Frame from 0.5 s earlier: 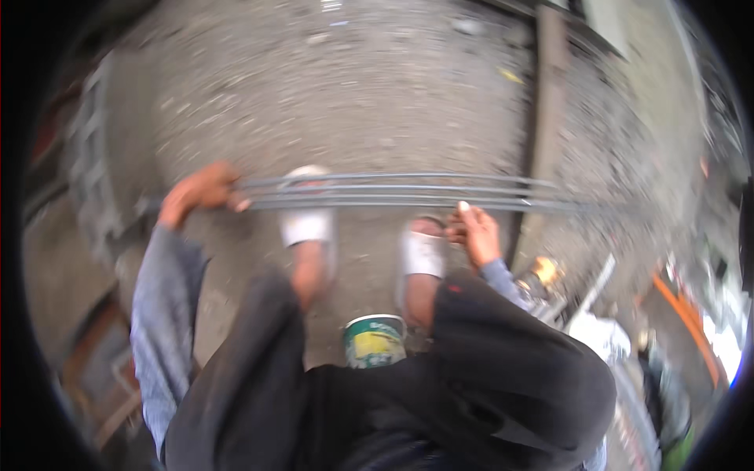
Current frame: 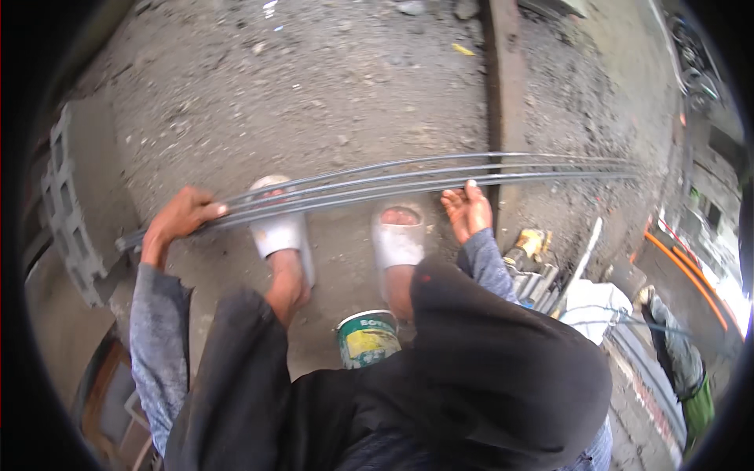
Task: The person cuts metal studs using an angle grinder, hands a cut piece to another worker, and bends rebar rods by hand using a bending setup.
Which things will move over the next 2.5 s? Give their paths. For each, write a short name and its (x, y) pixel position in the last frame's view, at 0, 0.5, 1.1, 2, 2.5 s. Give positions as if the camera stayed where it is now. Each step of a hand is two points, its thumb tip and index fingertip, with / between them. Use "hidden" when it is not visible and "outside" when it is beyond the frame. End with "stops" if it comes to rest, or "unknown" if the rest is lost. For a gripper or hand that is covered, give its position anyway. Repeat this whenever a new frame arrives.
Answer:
bundle of steel rebar rods: (395, 181) (346, 187) (428, 174) (450, 176) (473, 176)
left hand: (230, 208)/(215, 214) (247, 209)/(238, 202) (254, 217)/(246, 193) (246, 214)/(238, 199) (260, 220)/(234, 200)
right hand: (474, 182)/(466, 186) (472, 183)/(460, 186) (509, 189)/(526, 167) (539, 181)/(536, 167) (509, 177)/(524, 153)

